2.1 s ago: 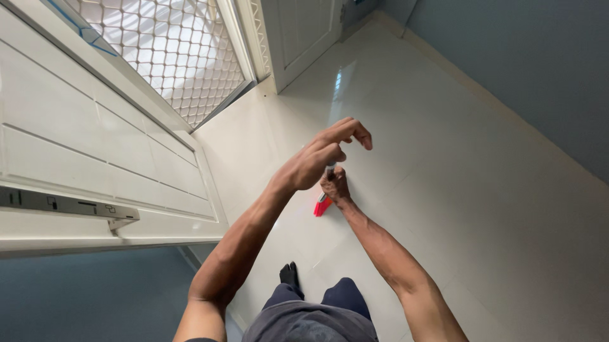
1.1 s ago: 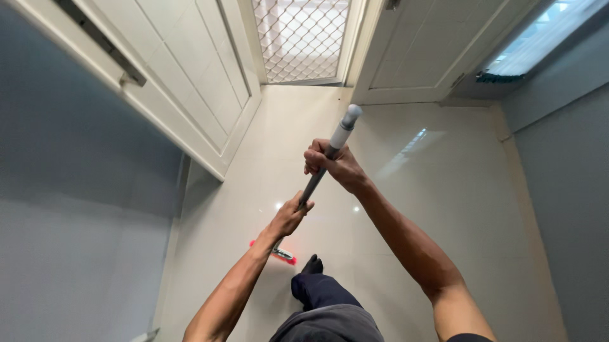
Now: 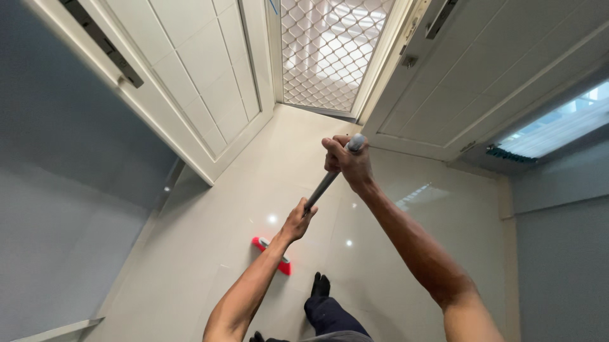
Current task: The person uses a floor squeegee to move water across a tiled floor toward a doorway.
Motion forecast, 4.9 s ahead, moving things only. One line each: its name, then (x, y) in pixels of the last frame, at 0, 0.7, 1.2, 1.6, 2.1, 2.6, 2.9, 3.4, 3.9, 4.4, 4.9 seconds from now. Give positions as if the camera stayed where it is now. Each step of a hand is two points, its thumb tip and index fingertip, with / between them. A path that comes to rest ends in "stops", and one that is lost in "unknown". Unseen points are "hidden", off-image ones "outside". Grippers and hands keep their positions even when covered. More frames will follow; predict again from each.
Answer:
red floor broom with grey handle: (313, 199) (306, 225) (310, 230) (358, 186) (348, 218) (354, 243) (388, 207) (402, 186) (368, 231) (397, 187) (393, 167)
left hand: (317, 207)/(307, 211) (304, 235)/(298, 237) (307, 242)/(299, 242) (357, 191)/(348, 191) (342, 225)/(341, 219) (349, 253)/(349, 245) (379, 215)/(379, 208) (389, 189)/(386, 185) (357, 239)/(355, 233) (388, 191)/(381, 189) (383, 171)/(378, 168)
right hand: (325, 138)/(338, 158) (335, 152)/(345, 167) (323, 173)/(335, 186) (369, 128)/(387, 143) (373, 130)/(388, 145) (363, 177)/(379, 186) (407, 143)/(426, 155) (424, 120)/(441, 134) (386, 163)/(402, 170) (408, 126)/(433, 134) (411, 95)/(428, 108)

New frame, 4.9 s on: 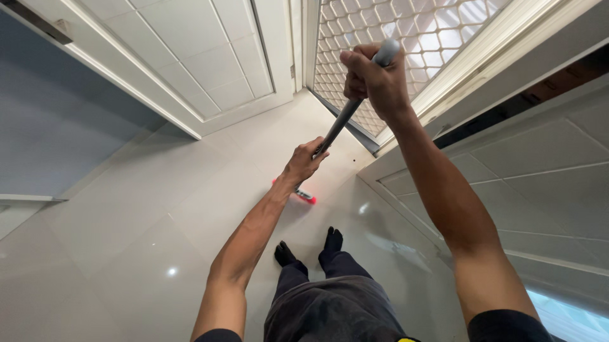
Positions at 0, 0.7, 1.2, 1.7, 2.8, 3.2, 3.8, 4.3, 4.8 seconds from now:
red floor broom with grey handle: (324, 147) (300, 165) (366, 124) (317, 162) (377, 128) (301, 163) (343, 144) (387, 112) (320, 136)
left hand: (328, 153)/(324, 148) (300, 173)/(300, 164) (363, 133)/(361, 122) (312, 175)/(312, 165) (375, 137)/(376, 126) (293, 173)/(297, 167) (335, 156)/(339, 151) (384, 127)/(386, 117) (312, 151)/(314, 145)
right hand: (346, 57)/(363, 82) (337, 96)/(347, 115) (404, 44)/(413, 74) (400, 72)/(403, 95) (429, 52)/(443, 84) (362, 104)/(368, 121) (400, 79)/(409, 102) (433, 39)/(442, 72) (368, 69)/(380, 87)

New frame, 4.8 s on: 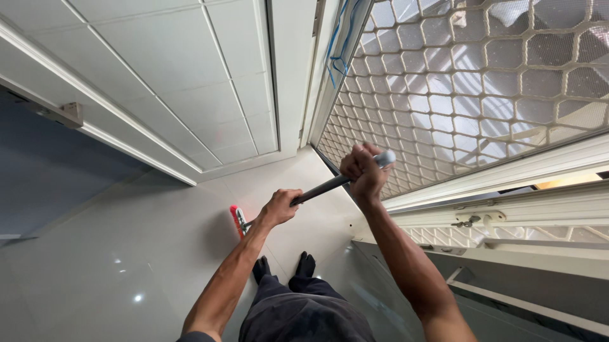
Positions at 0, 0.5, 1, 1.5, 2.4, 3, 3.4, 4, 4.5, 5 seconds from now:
red floor broom with grey handle: (304, 198) (340, 187) (346, 191) (304, 206) (366, 162) (302, 169) (334, 167) (391, 165) (389, 177) (389, 170)
left hand: (298, 205)/(301, 199) (340, 194)/(342, 185) (359, 199)/(361, 193) (300, 211)/(306, 205) (364, 174)/(368, 170) (296, 181)/(302, 175) (327, 177)/(333, 171) (386, 182)/(390, 175) (383, 193)/(385, 181) (383, 181)/(383, 173)
right hand: (358, 148)/(368, 167) (375, 137)/(382, 162) (336, 159)/(349, 188) (378, 166)/(380, 188) (387, 115)/(394, 142) (367, 129)/(369, 145) (406, 136)/(403, 157) (428, 120)/(432, 146) (448, 134)/(458, 149) (446, 140)/(456, 154)

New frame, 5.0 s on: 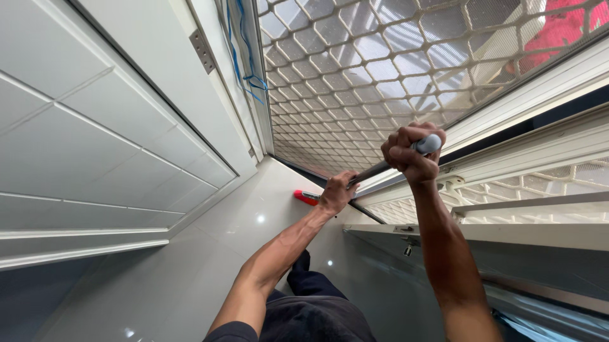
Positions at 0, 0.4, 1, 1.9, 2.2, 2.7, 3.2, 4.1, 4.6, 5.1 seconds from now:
red floor broom with grey handle: (355, 180) (353, 173) (309, 200) (329, 286) (327, 278) (292, 208) (350, 235) (396, 270) (381, 251) (425, 279)
left hand: (360, 183)/(358, 173) (359, 181)/(356, 171) (270, 110)/(293, 102) (337, 222)/(310, 244) (327, 211)/(301, 236) (311, 182)/(276, 202) (361, 169)/(329, 188) (470, 278)/(433, 265) (485, 279)/(444, 278) (439, 236)/(423, 252)
right hand: (398, 147)/(414, 159) (386, 152)/(389, 133) (320, 174)/(322, 174) (326, 271)/(335, 274) (325, 264)/(330, 268) (288, 194)/(292, 203) (345, 229)/(348, 244) (377, 241)/(377, 249) (355, 226)/(360, 230) (405, 270)/(412, 278)

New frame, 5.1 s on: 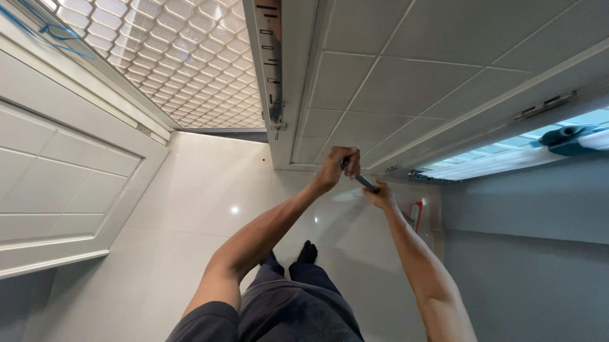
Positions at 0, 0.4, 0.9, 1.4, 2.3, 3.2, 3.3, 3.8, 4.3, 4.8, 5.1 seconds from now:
red floor broom with grey handle: (372, 187) (345, 185) (280, 189) (396, 183) (329, 217) (380, 201) (402, 202) (426, 219) (375, 226) (357, 215) (408, 219)
left hand: (351, 145)/(347, 168) (352, 151)/(328, 169) (372, 200)/(343, 210) (405, 129)/(386, 152) (365, 199)/(342, 211) (351, 170)/(345, 184) (374, 170)/(368, 184) (446, 199)/(429, 215) (458, 274)/(439, 262) (387, 228)/(371, 235) (397, 186)/(391, 200)
right hand: (359, 188)/(370, 189) (333, 184)/(337, 187) (270, 186)/(280, 187) (377, 183)/(387, 194) (311, 191)/(317, 194) (369, 195)/(374, 198) (388, 197)/(394, 199) (398, 215)/(407, 219) (357, 228)/(357, 228) (329, 192)/(333, 197) (392, 207)/(395, 216)

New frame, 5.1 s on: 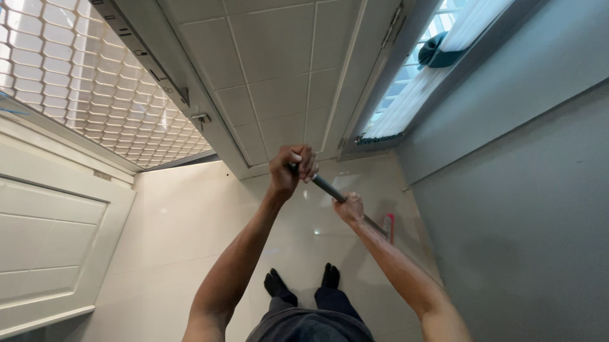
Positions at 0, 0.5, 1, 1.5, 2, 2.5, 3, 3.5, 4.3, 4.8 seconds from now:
red floor broom with grey handle: (339, 197) (359, 219) (293, 216) (257, 206) (341, 219) (361, 249) (282, 240) (266, 231) (360, 284) (286, 275)
left hand: (297, 156)/(297, 170) (346, 181)/(336, 194) (321, 229)/(308, 227) (288, 238)/(277, 231) (300, 170)/(302, 189) (341, 206)/(334, 220) (289, 273)/(275, 272) (286, 250)/(270, 258) (337, 249)/(328, 260) (249, 315)/(237, 309)
right hand: (335, 196)/(341, 205) (350, 224)/(362, 228) (287, 223)/(287, 221) (250, 207)/(258, 211) (333, 217)/(342, 226) (342, 249)/(356, 256) (261, 235)/(270, 241) (255, 224)/(264, 231) (351, 279)/(359, 286) (257, 261)/(270, 265)

